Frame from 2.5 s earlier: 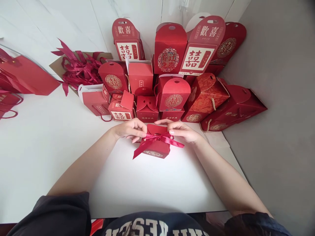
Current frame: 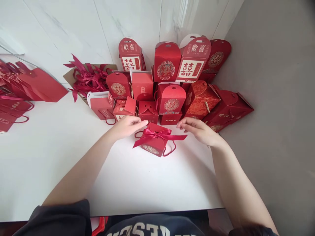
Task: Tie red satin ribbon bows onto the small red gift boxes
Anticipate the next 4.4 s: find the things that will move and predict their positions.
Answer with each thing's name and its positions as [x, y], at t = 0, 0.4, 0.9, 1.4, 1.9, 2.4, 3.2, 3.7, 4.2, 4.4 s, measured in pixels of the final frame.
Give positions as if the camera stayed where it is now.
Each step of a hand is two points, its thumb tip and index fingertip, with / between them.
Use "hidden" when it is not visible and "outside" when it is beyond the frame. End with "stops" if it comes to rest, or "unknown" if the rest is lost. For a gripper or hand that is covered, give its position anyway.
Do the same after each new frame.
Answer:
red satin ribbon bow: [156, 134] [156, 135] [160, 138] [161, 139] [160, 139] [160, 139] [161, 138] [156, 135] [156, 138] [154, 138]
left hand: [147, 124]/[141, 130] [143, 141]/[139, 152] [145, 142]/[141, 151] [143, 144]/[138, 153] [144, 145]/[144, 138] [142, 141]/[137, 148] [153, 136]/[154, 135] [154, 128]/[149, 131] [154, 135]/[151, 131] [154, 135]/[151, 134]
right hand: [182, 125]/[178, 128] [168, 127]/[169, 134] [170, 130]/[174, 138] [170, 130]/[173, 138] [168, 130]/[171, 139] [167, 132]/[171, 139] [148, 162]/[148, 159] [147, 158]/[142, 153] [152, 161]/[148, 157] [154, 158]/[147, 155]

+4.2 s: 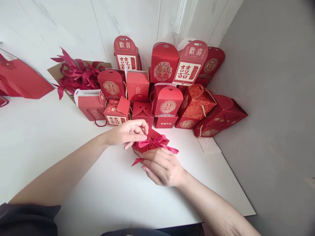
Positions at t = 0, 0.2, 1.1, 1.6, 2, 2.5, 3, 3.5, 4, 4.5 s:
small red gift box with gold emblem and cord handles: [151, 144] [148, 145] [143, 147] [143, 146] [143, 146] [144, 148] [145, 148] [146, 151] [146, 150] [146, 147]
left hand: [149, 139]/[145, 135] [149, 139]/[146, 138] [148, 137]/[144, 139] [149, 141]/[144, 140] [149, 142]/[144, 141] [148, 150]/[145, 141] [148, 151]/[146, 143] [149, 154]/[147, 145] [149, 154]/[146, 144] [147, 152]/[144, 142]
right hand: [145, 169]/[140, 164] [147, 165]/[139, 162] [154, 159]/[145, 158] [150, 160]/[146, 161] [140, 174]/[137, 175] [156, 144]/[154, 139] [158, 141]/[153, 133] [155, 139]/[153, 142] [157, 138]/[152, 138] [158, 138]/[151, 130]

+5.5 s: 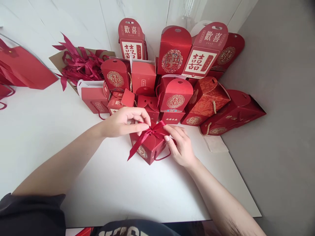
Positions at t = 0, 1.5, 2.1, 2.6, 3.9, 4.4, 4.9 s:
small red gift box with gold emblem and cord handles: [149, 142] [153, 142] stops
red satin ribbon bow: [151, 130] [154, 138] [153, 138] [154, 139] [157, 136] stops
left hand: [150, 128]/[148, 127] [149, 145]/[148, 133] [149, 145]/[147, 132] [149, 147]/[150, 133] [145, 148]/[140, 158] [146, 157]/[143, 165] [147, 159]/[144, 167]
right hand: [166, 137]/[162, 125] [166, 132]/[170, 144] [167, 132]/[166, 143] [161, 123]/[168, 137] [168, 130]/[159, 125] [164, 127]/[159, 124] [164, 126]/[160, 126]

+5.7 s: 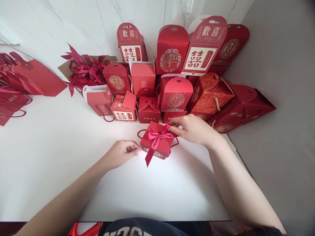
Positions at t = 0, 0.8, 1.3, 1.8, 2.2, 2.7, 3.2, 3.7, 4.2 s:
red satin ribbon bow: [159, 136] [160, 137] [158, 134] [157, 134] [157, 135] [158, 139] [155, 140] stops
left hand: [140, 151]/[140, 154] [153, 136]/[150, 137] [151, 130]/[142, 138] [150, 130]/[139, 137] [150, 130]/[141, 136] [151, 133]/[141, 139] [153, 136]/[143, 141] [152, 136]/[142, 141] [150, 136]/[140, 141]
right hand: [169, 127]/[173, 132] [174, 139]/[184, 142] [172, 133]/[177, 137] [171, 135]/[174, 145] [173, 139]/[180, 145] [189, 137]/[188, 138] [162, 141]/[160, 141] [161, 143]/[162, 142] [161, 139]/[160, 137]

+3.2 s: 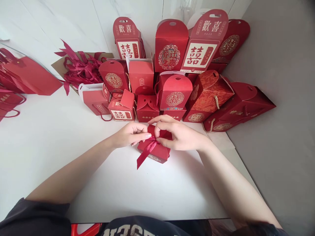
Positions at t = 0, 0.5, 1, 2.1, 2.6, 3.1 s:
small red gift box with gold emblem and cord handles: [155, 144] [155, 144] [156, 146] [151, 140] [149, 136] [150, 137]
red satin ribbon bow: [154, 140] [154, 140] [154, 141] [154, 132] [151, 129] [151, 130]
left hand: [151, 136]/[142, 141] [151, 136]/[141, 141] [149, 135]/[139, 141] [152, 133]/[150, 134] [149, 129]/[147, 131] [149, 129]/[147, 131]
right hand: [161, 141]/[159, 141] [160, 142]/[161, 142] [160, 139]/[159, 137] [163, 125]/[161, 122] [167, 128]/[170, 126] [170, 143]/[175, 137]

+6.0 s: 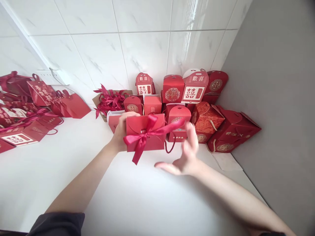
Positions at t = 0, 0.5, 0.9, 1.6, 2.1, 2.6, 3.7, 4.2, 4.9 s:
small red gift box with gold emblem and cord handles: [146, 133] [92, 104] [88, 131] [73, 115] stops
red satin ribbon bow: [145, 136] [83, 91] [85, 122] [62, 105] hidden hidden hidden hidden hidden
red gift box with rounded flaps and gold emblem: [178, 116] [178, 116] [178, 116] [178, 116] [178, 117] [179, 148] [165, 160] [163, 157] [162, 152]
left hand: [145, 140]/[140, 117] [99, 113]/[78, 105] [89, 134]/[80, 130] [103, 104]/[90, 94] [176, 118]/[174, 110] [160, 135]/[165, 141] [159, 161]/[161, 151] [159, 153]/[162, 149] [160, 151]/[159, 146]
right hand: [155, 164]/[160, 129] [152, 161]/[152, 144] [151, 167]/[147, 160] [150, 153]/[146, 150] [210, 114]/[207, 118] [198, 129]/[192, 119] [174, 161]/[165, 156] [169, 161]/[162, 152] [173, 152]/[172, 157]

